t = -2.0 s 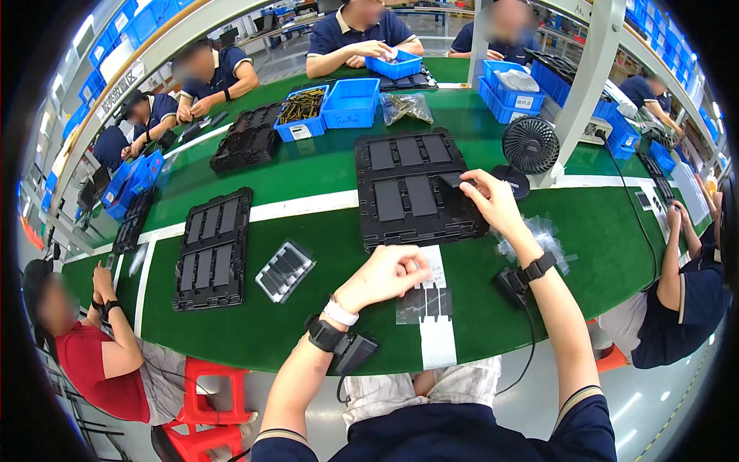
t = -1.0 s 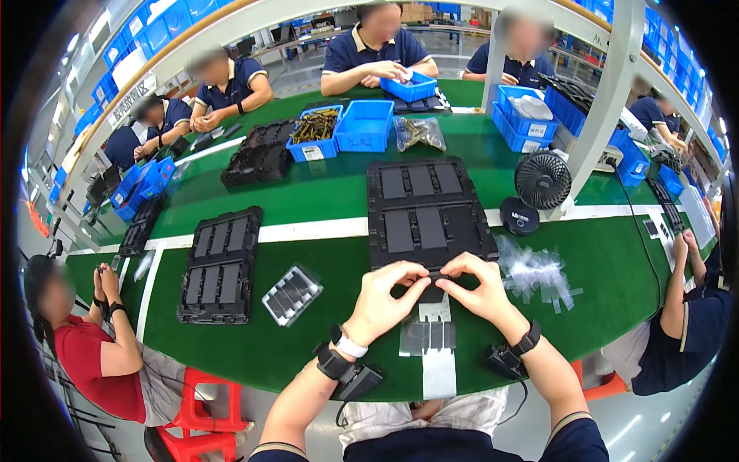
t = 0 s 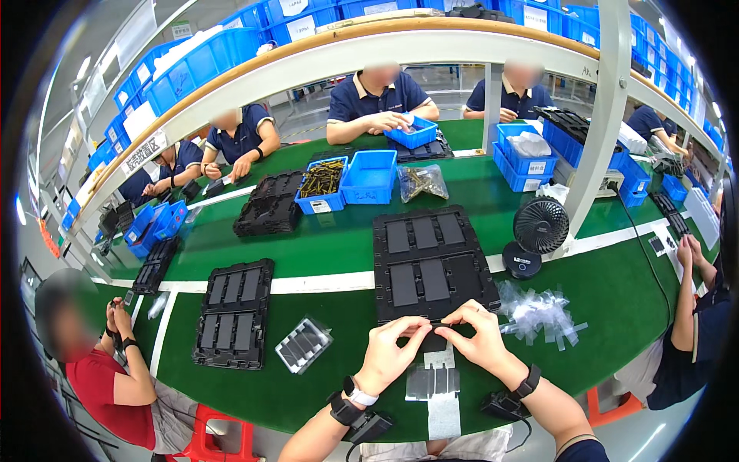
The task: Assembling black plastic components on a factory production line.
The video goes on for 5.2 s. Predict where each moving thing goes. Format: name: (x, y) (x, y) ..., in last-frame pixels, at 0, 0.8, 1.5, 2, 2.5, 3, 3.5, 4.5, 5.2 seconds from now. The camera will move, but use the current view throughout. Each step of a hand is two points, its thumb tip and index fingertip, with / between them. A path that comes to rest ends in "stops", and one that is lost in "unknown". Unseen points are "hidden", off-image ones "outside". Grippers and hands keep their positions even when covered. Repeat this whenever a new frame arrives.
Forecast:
left hand: (426, 329)/(426, 321) (427, 330)/(427, 321) (428, 331)/(426, 320) (416, 322)/(391, 286) (405, 316)/(349, 276) (393, 311)/(353, 277) (394, 314)/(379, 283) (425, 325)/(425, 318) (425, 327)/(425, 319)

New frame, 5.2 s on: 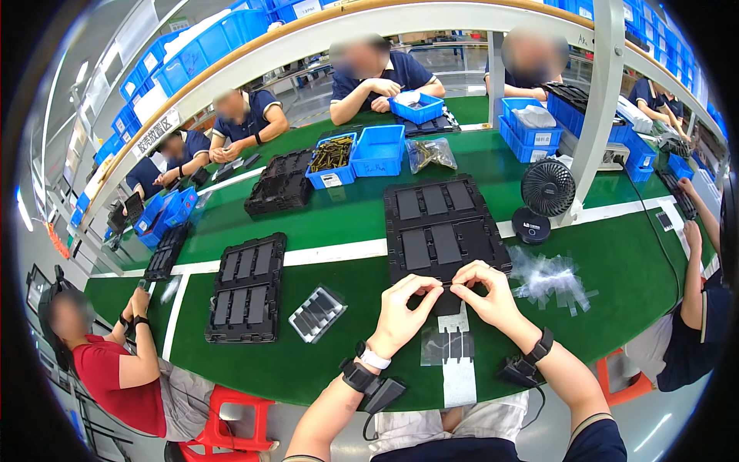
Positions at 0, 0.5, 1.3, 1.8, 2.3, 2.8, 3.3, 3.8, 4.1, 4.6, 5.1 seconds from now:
flat black rectangular battery: (448, 300) (449, 300) (448, 299) (452, 303) (455, 300) (457, 305) (460, 313) (459, 314) (458, 316) (497, 355) (496, 357)
clear film sheet with black adhesive strips: (447, 346) (447, 346) (447, 346) (447, 346) (447, 346) (447, 346) (447, 346) (447, 346) (447, 346) (449, 354) (450, 367)
left hand: (438, 291)/(437, 284) (439, 294)/(437, 285) (443, 300)/(437, 281) (443, 302)/(436, 277) (447, 305)/(451, 303) (448, 308)/(456, 308) (453, 315)/(463, 315) (449, 316)/(459, 319) (451, 317)/(460, 319) (456, 350)/(456, 334) (457, 361)/(456, 348)
right hand: (452, 290)/(456, 284) (478, 269)/(472, 241) (472, 281)/(467, 240) (455, 301)/(449, 280) (463, 290)/(464, 262) (479, 291)/(461, 271) (485, 296)/(465, 280) (487, 295)/(464, 280) (486, 301)/(462, 259) (493, 375)/(482, 339) (494, 375)/(486, 356)

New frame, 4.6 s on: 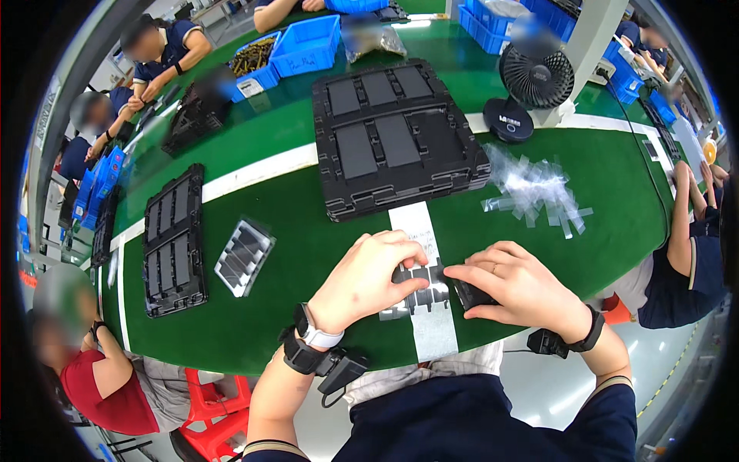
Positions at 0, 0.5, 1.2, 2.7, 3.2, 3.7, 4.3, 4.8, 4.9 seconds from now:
flat black rectangular battery: (477, 290) (475, 292) (473, 293) (402, 223) (403, 228) (413, 247) (413, 235) (412, 230) (410, 243)
clear film sheet with black adhesive strips: (415, 291) (417, 308) (417, 311) (396, 193) (382, 173) (410, 184) (411, 164) (421, 159) (411, 168)
left hand: (423, 284)/(421, 263) (426, 299)/(422, 282) (430, 300)/(425, 282) (388, 214)/(383, 200) (384, 214)/(376, 199) (400, 226)/(397, 210) (395, 221)/(393, 213) (394, 224)/(395, 208) (386, 230)/(389, 217)
right hand: (473, 315)/(456, 271) (473, 314)/(463, 291) (473, 317)/(458, 294) (421, 206)/(415, 196) (424, 208)/(414, 199) (422, 212)/(414, 213) (408, 236)/(397, 224) (407, 231)/(397, 220) (406, 244)/(391, 233)

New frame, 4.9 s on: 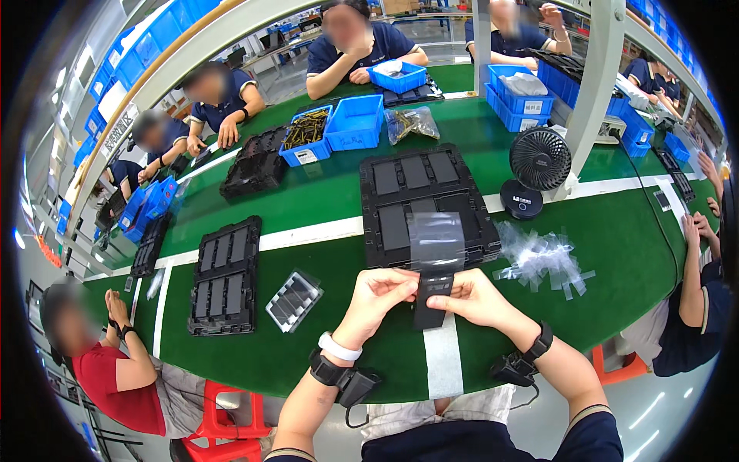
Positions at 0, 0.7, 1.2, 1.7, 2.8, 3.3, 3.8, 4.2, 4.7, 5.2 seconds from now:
flat black rectangular battery: (433, 300) (420, 291) (417, 291) (423, 286) (422, 287) (418, 298) (429, 275) (432, 280) (430, 292) (420, 274)
clear film sheet with black adhesive strips: (436, 241) (436, 239) (473, 234) (473, 234) (473, 234) (473, 234) (473, 234) (473, 234) (473, 234) (436, 254)
left hand: (414, 289)/(418, 279) (418, 280)/(418, 274) (415, 276)/(417, 269) (422, 282)/(434, 278) (424, 282)/(430, 282) (421, 290)/(421, 298) (420, 277)/(435, 278) (427, 288)/(440, 283) (422, 288)/(419, 260) (407, 272)/(396, 246)
right hand: (429, 301)/(419, 291) (434, 281)/(436, 275) (430, 289)/(426, 270) (442, 279)/(438, 256) (443, 265)/(438, 279) (448, 306)/(448, 303) (445, 271)/(443, 260) (444, 275)/(436, 241) (445, 270)/(450, 238) (436, 290)/(437, 293)

